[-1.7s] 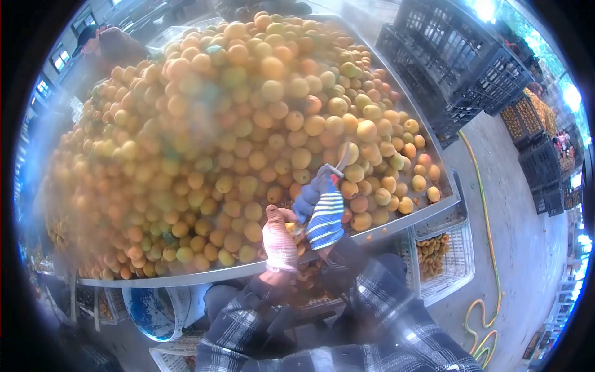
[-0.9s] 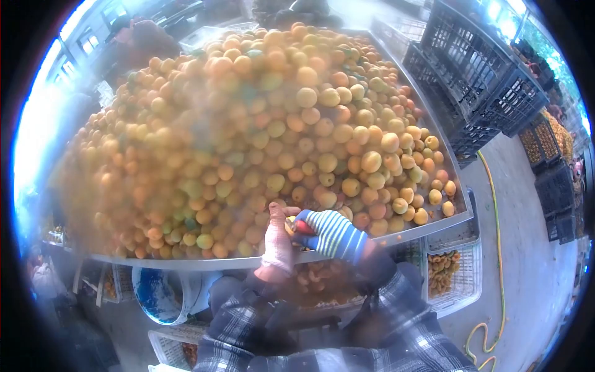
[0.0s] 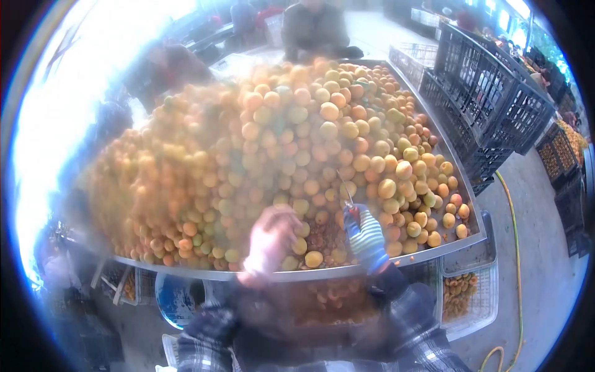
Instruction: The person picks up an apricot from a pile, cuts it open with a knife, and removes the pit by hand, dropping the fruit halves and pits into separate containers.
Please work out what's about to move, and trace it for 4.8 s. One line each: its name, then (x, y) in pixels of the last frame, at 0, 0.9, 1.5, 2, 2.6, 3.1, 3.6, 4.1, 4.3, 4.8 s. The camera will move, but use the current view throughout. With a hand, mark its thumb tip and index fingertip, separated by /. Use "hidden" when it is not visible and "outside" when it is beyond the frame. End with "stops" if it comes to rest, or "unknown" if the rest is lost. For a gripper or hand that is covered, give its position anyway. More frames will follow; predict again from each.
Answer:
curved knife with red handle: (351, 206) (339, 213) (335, 218) (326, 220) (329, 226) (327, 223) (329, 232) stops
yellow-orange apricot: hidden (286, 196) (296, 220) (314, 229) (317, 232) (307, 218) (316, 221) (317, 219) (314, 223) (310, 222)
left hand: (288, 220)/(293, 213) (295, 202)/(282, 187) (283, 212)/(296, 210) (305, 222)/(320, 218) (319, 225)/(323, 223) (296, 210)/(312, 208) (306, 213)/(317, 209) (312, 215)/(322, 208) (319, 221)/(307, 202) (318, 220)/(310, 207)
right hand: (345, 213)/(349, 210) (334, 222)/(339, 218) (333, 225)/(337, 225) (326, 228)/(330, 227) (327, 233)/(333, 233) (328, 230)/(323, 234) (326, 241)/(336, 240) stops

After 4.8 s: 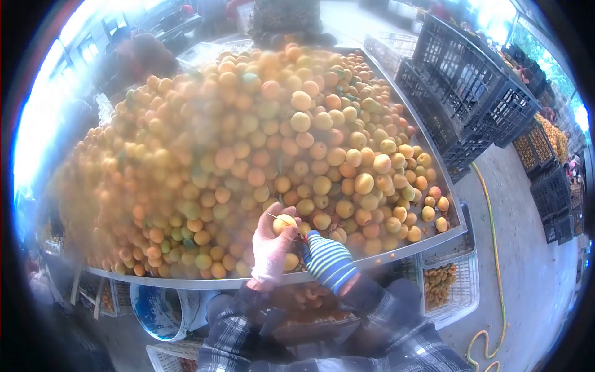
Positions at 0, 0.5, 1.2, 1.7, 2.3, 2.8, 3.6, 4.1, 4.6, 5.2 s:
curved knife with red handle: (301, 234) (299, 234) (310, 230) (330, 210) (371, 205) (376, 202) (368, 196) (302, 250) (341, 203) (334, 208)
yellow-orange apricot: (284, 225) (283, 226) (279, 229) (288, 234) (317, 259) (329, 257) (321, 248) (300, 243) hidden hidden
left hand: (293, 223)/(282, 207) (295, 226)/(280, 207) (278, 224)/(288, 218) (283, 229)/(293, 209) (299, 235)/(323, 247) (316, 236)/(332, 246) (306, 227)/(326, 237) (282, 229)/(306, 237) (304, 292)/(317, 287) (286, 232)/(285, 210)
right hand: (305, 246)/(310, 240) (299, 246)/(306, 242) (302, 252)/(310, 230) (320, 221)/(319, 218) (349, 199)/(346, 219) (362, 196)/(353, 216) (357, 190)/(357, 211) (302, 253)/(308, 240) (333, 214)/(337, 210) (333, 217)/(338, 215)

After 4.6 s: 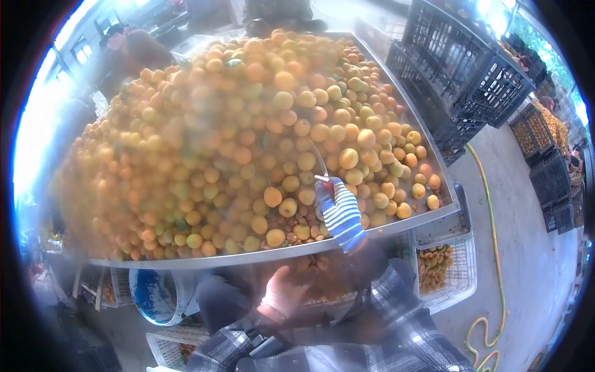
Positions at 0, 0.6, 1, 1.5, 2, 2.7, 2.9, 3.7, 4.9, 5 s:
curved knife with red handle: (324, 177) (316, 181) (299, 191) (293, 200) (288, 196) (283, 205) (284, 206) (285, 208) (285, 219) (296, 199)
yellow-orange apricot: (272, 196) (273, 199) (266, 202) (278, 207) (270, 203) (262, 195) (263, 194) (266, 197) (248, 198) (247, 199)
left hand: (291, 268)/(304, 264) (272, 208)/(271, 187) (259, 202)/(266, 190) (275, 207)/(282, 195) (271, 204)/(274, 192) (254, 192)/(264, 185) (257, 193)/(264, 182) (271, 195)/(272, 181) (247, 200)/(250, 186) (246, 199)/(249, 189)
right hand: (316, 188)/(320, 184) (315, 190)/(321, 189) (297, 201)/(297, 200) (290, 208)/(297, 207) (287, 201)/(288, 208) (283, 211)/(280, 215) (282, 211)/(286, 214) (283, 215)/(292, 211) (282, 223)/(287, 228) (287, 213)/(291, 212)

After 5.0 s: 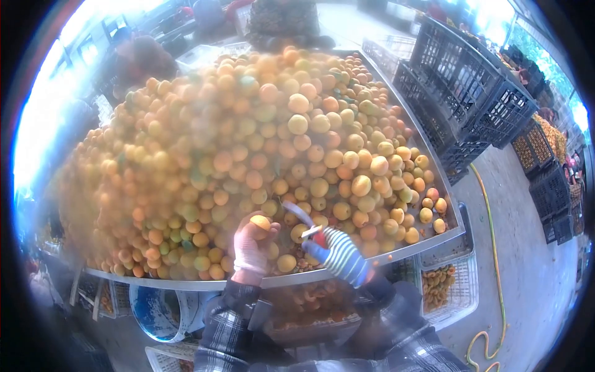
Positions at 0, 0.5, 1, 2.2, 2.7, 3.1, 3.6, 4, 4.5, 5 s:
curved knife with red handle: (311, 229) (317, 213) (358, 199) (302, 221) (325, 203) (317, 206) (319, 205) (298, 224) (300, 228) (288, 233)
yellow-orange apricot: (259, 225) (273, 232) (306, 254) (302, 255) hidden hidden hidden hidden hidden hidden
yellow-orange apricot: (254, 179) (254, 179) (254, 179) (254, 179) (254, 179) (254, 179) (257, 186) (282, 234) (283, 235) (270, 228)
left hand: (258, 226)/(261, 214) (264, 223)/(277, 214) (289, 234)/(312, 240) (285, 232)/(303, 238) (287, 292)/(302, 289) (262, 187)/(244, 177) (263, 196)/(253, 179) (279, 239)/(284, 221) (290, 239)/(288, 224) (267, 230)/(275, 208)
right hand: (304, 244)/(305, 240) (308, 226)/(308, 219) (345, 199)/(337, 215) (297, 241)/(308, 227) (320, 214)/(327, 210) (314, 218)/(317, 210) (316, 214)/(314, 216) (301, 232)/(299, 233) (292, 235)/(293, 235) (291, 236)/(280, 247)

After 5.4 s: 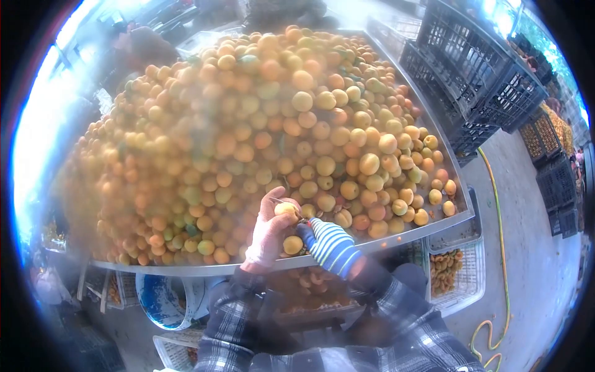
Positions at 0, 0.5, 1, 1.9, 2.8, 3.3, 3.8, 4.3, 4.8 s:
curved knife with red handle: (302, 219) (303, 220) (298, 218) (310, 208) (362, 179) (369, 185) (364, 179) (299, 218) (306, 218)
yellow-orange apricot: (285, 213) (287, 212) (284, 212) (301, 222) (306, 224) (328, 237) (323, 235) (304, 212) (301, 225)
left hand: (289, 216)/(286, 190) (294, 211)/(281, 191) (289, 206)/(286, 198) (303, 225)/(307, 202) (287, 205)/(310, 207) (317, 209)/(332, 220) (307, 210)/(324, 220) (285, 204)/(310, 203) (289, 220)/(304, 217)
right hand: (300, 226)/(310, 229) (301, 228)/(312, 226) (300, 233)/(309, 227) (303, 226)/(307, 207) (346, 178)/(341, 192) (348, 180)/(345, 193) (357, 172)/(353, 199) (304, 229)/(306, 213) (302, 231)/(307, 216)

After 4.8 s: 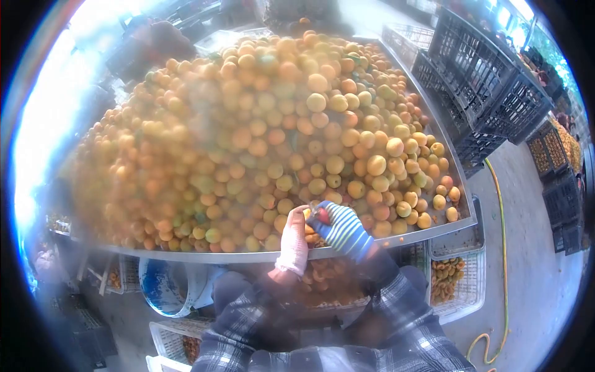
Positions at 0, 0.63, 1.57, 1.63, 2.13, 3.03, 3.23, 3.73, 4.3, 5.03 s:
curved knife with red handle: (313, 211) (331, 187) (313, 193) (309, 197) (315, 206) (303, 205) (308, 209) (312, 213) stops
yellow-orange apricot: hidden hidden (266, 185) (279, 198) (301, 211) (290, 200) (291, 199) (301, 203) stops
left hand: (296, 212)/(311, 211) (291, 254)/(294, 253) (254, 176)/(266, 170) (256, 181)/(279, 180) (283, 195)/(305, 199) (266, 185)/(293, 187) (269, 185)/(296, 186) (287, 187)/(299, 185) (300, 193)/(297, 177) (297, 193)/(301, 185)
right hand: (309, 223)/(314, 210) (331, 200)/(336, 194) (316, 204)/(312, 207) (313, 207)/(309, 209) (312, 214)/(321, 215) (308, 206)/(309, 229) (307, 217)/(305, 224) (309, 221)/(316, 221) stops

